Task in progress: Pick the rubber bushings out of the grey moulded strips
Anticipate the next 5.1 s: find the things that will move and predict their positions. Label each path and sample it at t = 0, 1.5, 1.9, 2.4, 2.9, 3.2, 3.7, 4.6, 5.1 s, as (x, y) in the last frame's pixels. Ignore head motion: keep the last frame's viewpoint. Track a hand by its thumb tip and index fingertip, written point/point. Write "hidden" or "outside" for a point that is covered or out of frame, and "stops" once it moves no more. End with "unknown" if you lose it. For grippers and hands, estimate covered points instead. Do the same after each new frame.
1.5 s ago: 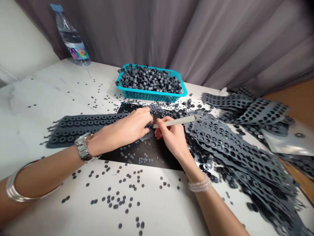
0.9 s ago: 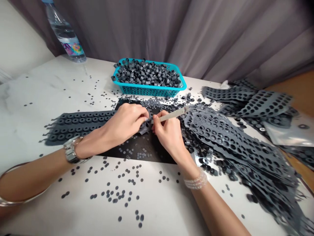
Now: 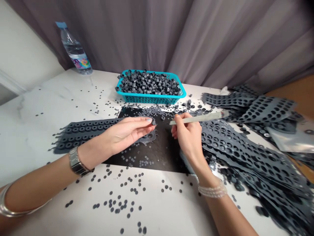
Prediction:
long off-white picking tool: (199, 119) (239, 123) (230, 125) (241, 136) (260, 124) (224, 124) (174, 127) (172, 125) (187, 123)
grey moulded rubber strip: (96, 130) (96, 130) (96, 130) (96, 130) (96, 130) (96, 130) (102, 133) (99, 130) (99, 130)
handful of black rubber bushings: (154, 122) hidden hidden hidden hidden hidden hidden (132, 112) (140, 121)
left hand: (150, 121)/(151, 120) (178, 134)/(187, 133) (170, 112)/(173, 113) (176, 123)/(181, 127) (164, 102)/(168, 104) (147, 118)/(152, 122) (144, 137)/(150, 135) (133, 112)/(135, 113) (138, 120)/(137, 119)
right hand: (177, 115)/(175, 125) (208, 110)/(205, 120) (203, 111)/(200, 120) (205, 111)/(198, 117) (214, 110)/(213, 118) (186, 115)/(187, 124) (153, 125)/(156, 137) (151, 126)/(154, 137) (163, 118)/(163, 128)

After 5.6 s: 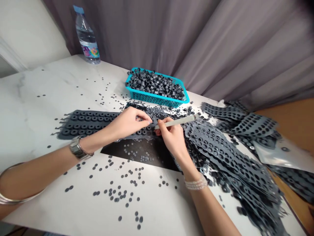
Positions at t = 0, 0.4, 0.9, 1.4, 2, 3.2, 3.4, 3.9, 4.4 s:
long off-white picking tool: (176, 122) (173, 122) (177, 123) (179, 123) (170, 125) (175, 122) (172, 122) (170, 122) (183, 123)
handful of black rubber bushings: (142, 117) (137, 117) (132, 116) (134, 120) hidden (134, 121) stops
left hand: (149, 122)/(152, 123) (150, 128)/(151, 127) (144, 108)/(143, 108) (137, 110)/(144, 111) (145, 131)/(145, 133) (142, 112)/(142, 117) (146, 119)/(151, 121) (148, 125)/(148, 128) (143, 112)/(144, 111)
right hand: (159, 119)/(159, 128) (156, 120)/(157, 129) (161, 118)/(160, 126) (159, 120)/(159, 129) (154, 125)/(154, 133) (158, 118)/(157, 127) (156, 119)/(155, 127) (154, 121)/(155, 129) (163, 117)/(162, 126)

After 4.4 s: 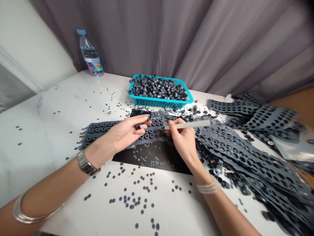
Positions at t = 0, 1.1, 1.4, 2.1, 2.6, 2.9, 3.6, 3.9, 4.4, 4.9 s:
long off-white picking tool: (189, 125) (176, 127) (172, 127) (189, 125) (178, 124) (176, 124) (176, 124) (184, 123) (177, 126) (176, 125)
grey moulded rubber strip: (117, 127) (120, 131) (118, 133) (118, 131) (118, 131) (122, 132) (123, 133) (123, 134) (121, 131) (121, 132)
left hand: (149, 118)/(149, 117) (152, 136)/(155, 135) (151, 126)/(151, 130) (146, 121)/(148, 119) (152, 124)/(157, 125) (154, 131)/(154, 130) (154, 128)/(153, 128) (151, 125)/(154, 125) (149, 131)/(151, 126) (149, 132)/(152, 129)
right hand: (169, 121)/(168, 130) (159, 127)/(161, 136) (158, 129)/(160, 137) (169, 121)/(169, 130) (160, 124)/(161, 131) (159, 124)/(160, 132) (160, 125)/(161, 133) (165, 122)/(166, 130) (160, 125)/(161, 132) (158, 125)/(158, 133)

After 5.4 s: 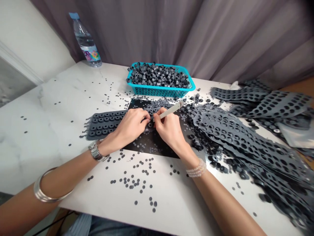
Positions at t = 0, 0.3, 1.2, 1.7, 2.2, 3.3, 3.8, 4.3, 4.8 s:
long off-white picking tool: (170, 111) (172, 111) (174, 112) (172, 112) (170, 113) (248, 107) (257, 110) (244, 111) (195, 113)
grey moulded rubber strip: (119, 121) (120, 121) (121, 121) (122, 121) (131, 125) stops
left hand: (148, 119)/(150, 121) (147, 120)/(149, 121) (148, 120)/(150, 118) (148, 121)/(151, 119) (141, 109)/(139, 110) (178, 118)/(178, 121) (171, 94)/(173, 101) (157, 42)/(160, 52) (155, 103)/(159, 104)
right hand: (155, 115)/(156, 122) (155, 114)/(156, 122) (156, 113)/(157, 121) (154, 114)/(155, 121) (154, 115)/(156, 122) (208, 90)/(202, 99) (223, 90)/(213, 100) (212, 95)/(205, 105) (174, 108)/(173, 117)

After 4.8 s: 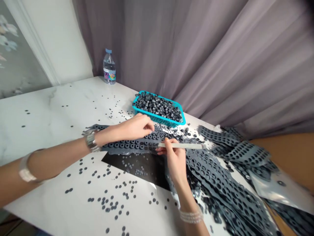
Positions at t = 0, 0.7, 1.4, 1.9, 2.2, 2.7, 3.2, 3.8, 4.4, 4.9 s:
long off-white picking tool: (182, 146) (164, 145) (175, 145) (165, 144) (162, 143) (160, 142) (166, 140) (161, 139) (169, 142) (174, 144)
grey moulded rubber strip: (128, 143) (121, 136) (119, 138) (119, 138) (117, 136) (122, 140) (122, 140) (118, 136) (122, 142) (122, 142)
handful of black rubber bushings: hidden hidden (141, 134) hidden hidden hidden (127, 134) (127, 134) (127, 133) (132, 135)
left hand: (151, 128)/(155, 130) (143, 147)/(143, 150) (140, 133)/(141, 133) (139, 137)/(141, 140) (139, 146)/(142, 147) (137, 130)/(138, 132) (136, 130)/(137, 131) (142, 141)/(142, 143) (137, 128)/(138, 127) (137, 130)/(140, 129)
right hand: (166, 137)/(163, 144) (149, 140)/(149, 150) (161, 138)/(160, 148) (150, 138)/(149, 147) (147, 139)/(147, 148) (146, 140)/(145, 148) (150, 135)/(149, 143) (147, 137)/(146, 144) (154, 136)/(153, 143) (156, 136)/(155, 143)

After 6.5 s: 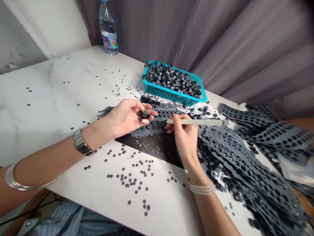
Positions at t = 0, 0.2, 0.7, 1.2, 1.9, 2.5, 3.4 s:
long off-white picking tool: (196, 122) (187, 120) (181, 119) (187, 122) (190, 124) (181, 123) (195, 122)
grey moulded rubber strip: (137, 125) (137, 125) (134, 118) (139, 123) (139, 123) (138, 118) (142, 126)
handful of black rubber bushings: (142, 115) (141, 115) (139, 112) (136, 110) (141, 115) (142, 116) (145, 118)
left hand: (147, 109)/(149, 106) (154, 110)/(156, 113) (154, 122)/(154, 120) (148, 105)/(147, 104) (152, 104)/(148, 108) (153, 129)/(153, 129) (153, 112)/(159, 110)
right hand: (174, 114)/(171, 122) (167, 114)/(165, 123) (161, 116)/(161, 124) (167, 117)/(167, 126) (168, 117)/(167, 125) (161, 120)/(161, 130) (171, 115)/(169, 125)

